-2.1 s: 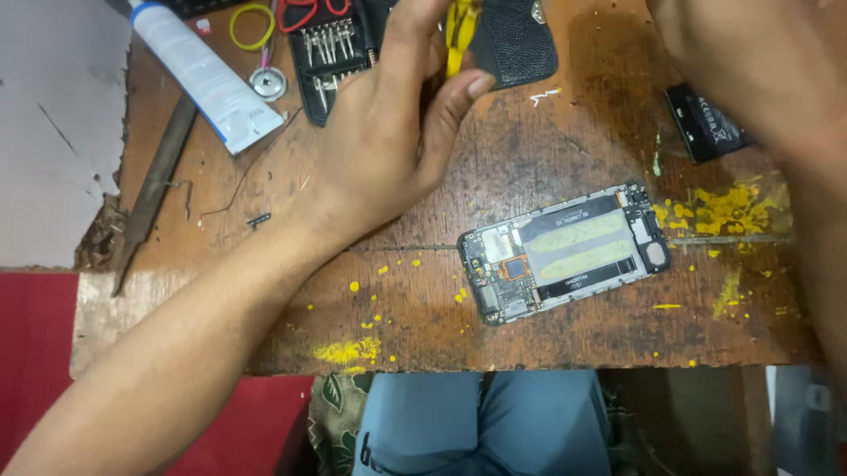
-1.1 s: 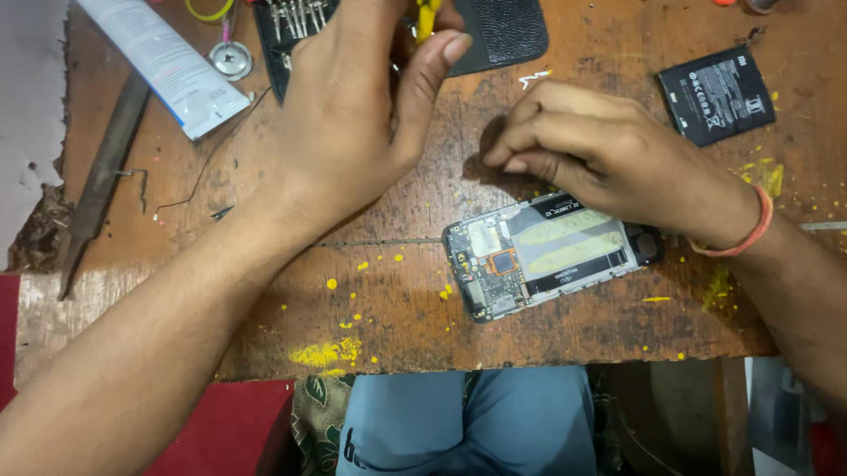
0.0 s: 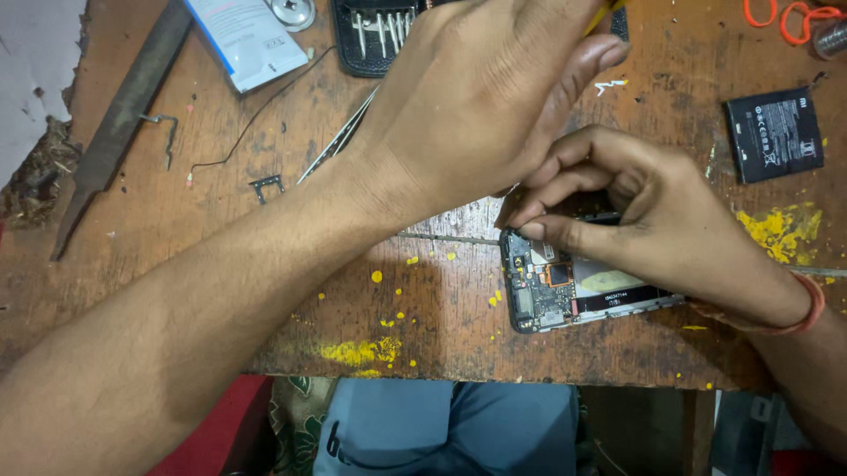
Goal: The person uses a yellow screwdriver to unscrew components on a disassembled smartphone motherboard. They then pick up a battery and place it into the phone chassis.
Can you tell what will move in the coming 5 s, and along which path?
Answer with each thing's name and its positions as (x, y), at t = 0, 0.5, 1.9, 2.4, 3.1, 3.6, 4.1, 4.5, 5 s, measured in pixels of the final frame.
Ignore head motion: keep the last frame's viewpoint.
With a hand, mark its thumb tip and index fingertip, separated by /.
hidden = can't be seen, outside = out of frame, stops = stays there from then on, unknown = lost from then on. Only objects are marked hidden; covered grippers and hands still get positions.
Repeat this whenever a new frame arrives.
yellow screwdriver: (600, 19) (602, 21) (590, 34) (599, 29) (597, 35) (599, 34) (621, 87) (626, 114) (617, 116)
left hand: (584, 65)/outside (579, 68)/outside (580, 77)/outside (579, 78)/outside (581, 82)/outside (591, 74)/outside (615, 122)/outside (631, 156)/(690, 41) (619, 155)/(679, 41)
right hand: (543, 231)/(536, 188) (543, 231)/(533, 190) (531, 239)/(529, 193) (536, 229)/(552, 190) (548, 224)/(560, 190) (540, 229)/(556, 191) (542, 221)/(533, 178) (539, 219)/(537, 173) (538, 219)/(537, 181)

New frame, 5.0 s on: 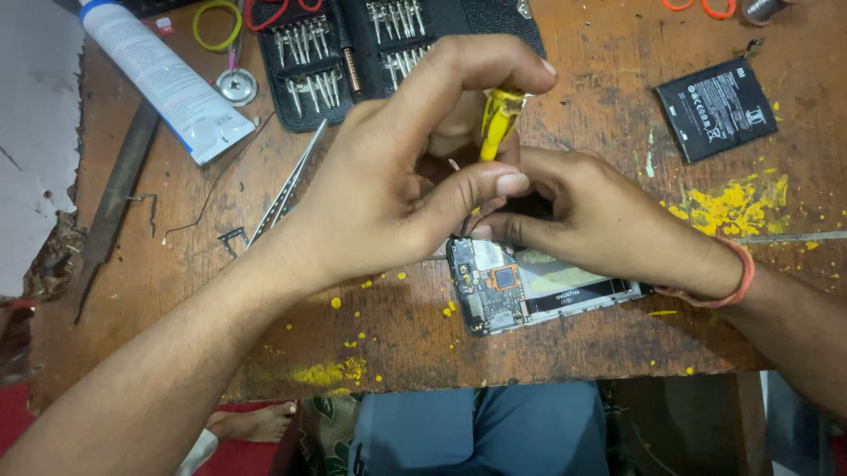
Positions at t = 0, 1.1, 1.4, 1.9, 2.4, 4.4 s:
yellow screwdriver: (491, 143) (508, 180) (505, 174) (482, 208) (485, 207) (484, 201)
left hand: (508, 174)/(518, 71) (527, 226)/(542, 128) (511, 190)/(550, 130) (495, 183)/(552, 136) (487, 163)/(545, 137) (351, 87)/outside
right hand: (486, 233)/(482, 197) (503, 240)/(508, 213) (497, 235)/(498, 208) (487, 238)/(483, 206) (484, 240)/(474, 207) (482, 248)/(459, 224)

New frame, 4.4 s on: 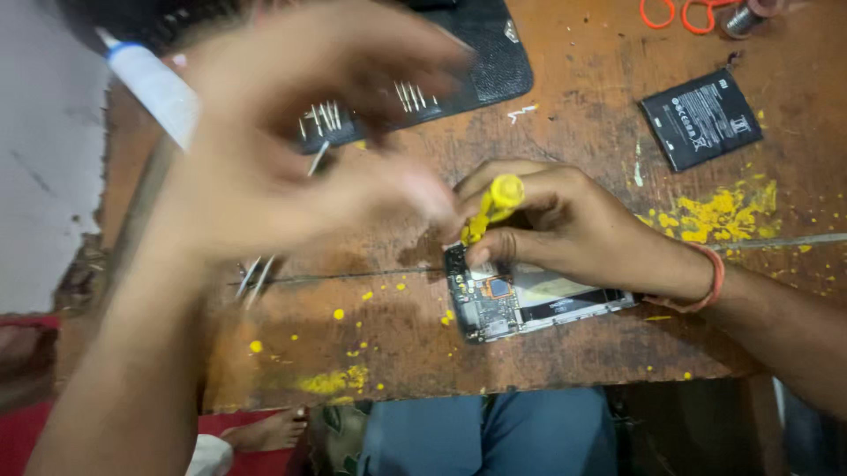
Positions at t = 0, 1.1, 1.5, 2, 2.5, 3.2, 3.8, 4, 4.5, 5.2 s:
yellow screwdriver: (484, 218) (513, 183) (489, 188) (468, 222) (489, 212) (457, 148) (431, 97) (422, 81) (441, 93) (389, 72)
left hand: (364, 113)/(326, 23) (527, 223)/(546, 157) (485, 206)/(540, 133) (451, 189)/(538, 176) (504, 253)/(530, 200) (492, 243)/(528, 213) (359, 30)/(353, 38) (411, 106)/(418, 59) (420, 121)/(449, 60) (408, 93)/(398, 23)
right hand: (483, 263)/(461, 241) (545, 287)/(505, 234) (532, 290)/(491, 237) (533, 291)/(485, 242) (531, 289)/(482, 224) (536, 272)/(505, 220) (504, 302)/(471, 279) (503, 301)/(466, 277) (488, 303)/(469, 272) (495, 354)/(478, 309)

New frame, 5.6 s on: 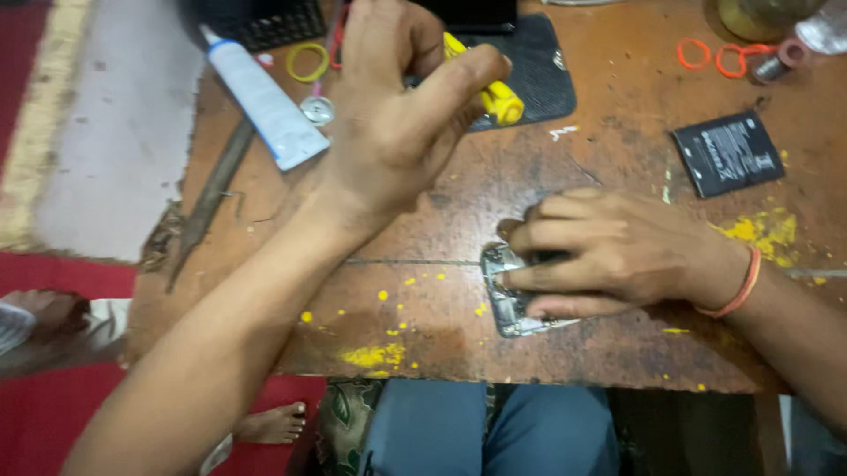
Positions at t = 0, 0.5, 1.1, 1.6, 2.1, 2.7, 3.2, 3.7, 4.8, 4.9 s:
yellow screwdriver: (479, 79) (480, 76) (485, 80) (488, 72) (487, 87) (495, 97) (495, 142) (517, 164) (523, 138) (525, 146)
opened smartphone chassis: (572, 284) (564, 283) (562, 280) (588, 242) (588, 242) (588, 242) (588, 242) (551, 302) (562, 326) (562, 326)
left hand: (491, 98)/(496, 64) (473, 116)/(494, 78) (498, 117)/(494, 96) (490, 103)/(504, 76) (475, 101)/(507, 71) (498, 121)/(499, 97) (533, 239)/(510, 182) (524, 237)/(508, 205) (526, 174)/(564, 142) (527, 180)/(563, 151)
right hand: (535, 318)/(511, 279) (531, 337)/(507, 283) (617, 315)/(539, 219) (627, 193)/(628, 172) (623, 191)/(627, 168) (624, 200)/(636, 179) (617, 212)/(617, 196) (613, 283)/(618, 277) (717, 114)/(704, 82) (717, 116)/(702, 89)

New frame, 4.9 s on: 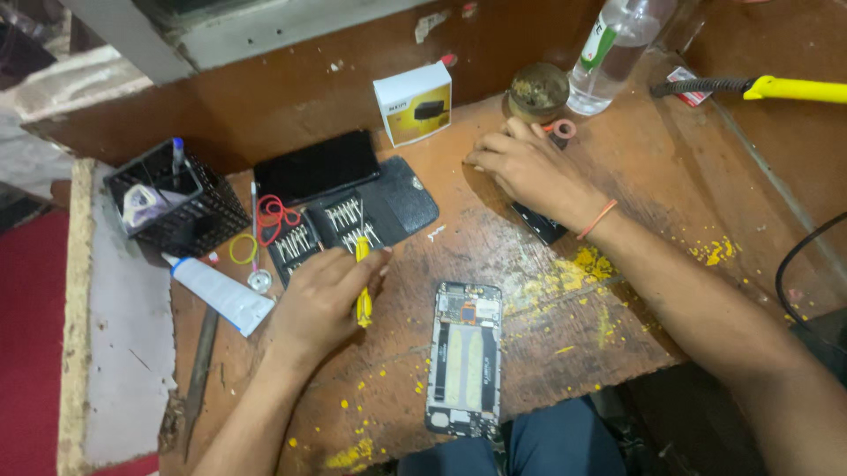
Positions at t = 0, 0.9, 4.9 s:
yellow screwdriver: (363, 262) (368, 273) (352, 382)
left hand: (379, 278)/(384, 254) (386, 280)/(388, 268) (350, 409)/(365, 368)
right hand: (492, 171)/(473, 162) (471, 184)/(473, 182) unknown

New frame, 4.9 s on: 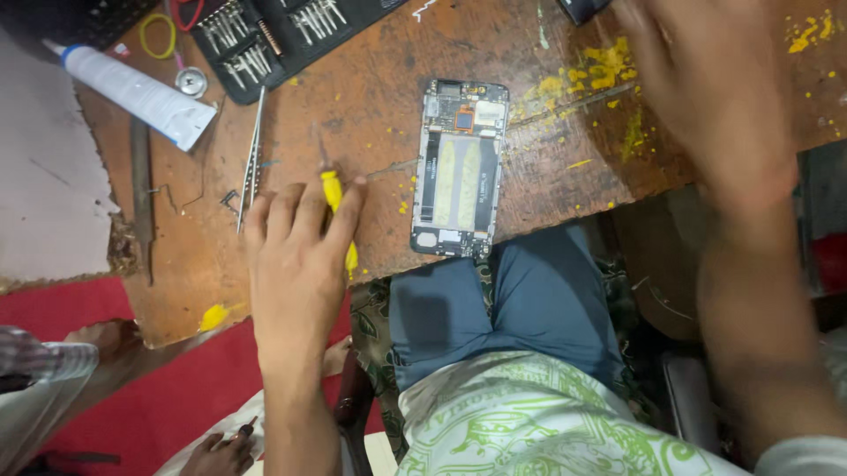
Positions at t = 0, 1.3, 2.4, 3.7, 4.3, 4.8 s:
black phone battery: (582, 8) outside (558, 353) (481, 261) (468, 202) (465, 196)
left hand: (335, 229)/(349, 180) (493, 281)/(460, 251) (549, 391)/(492, 303) (470, 280)/(453, 191) (522, 221)/(449, 176) (491, 239)/(444, 197)

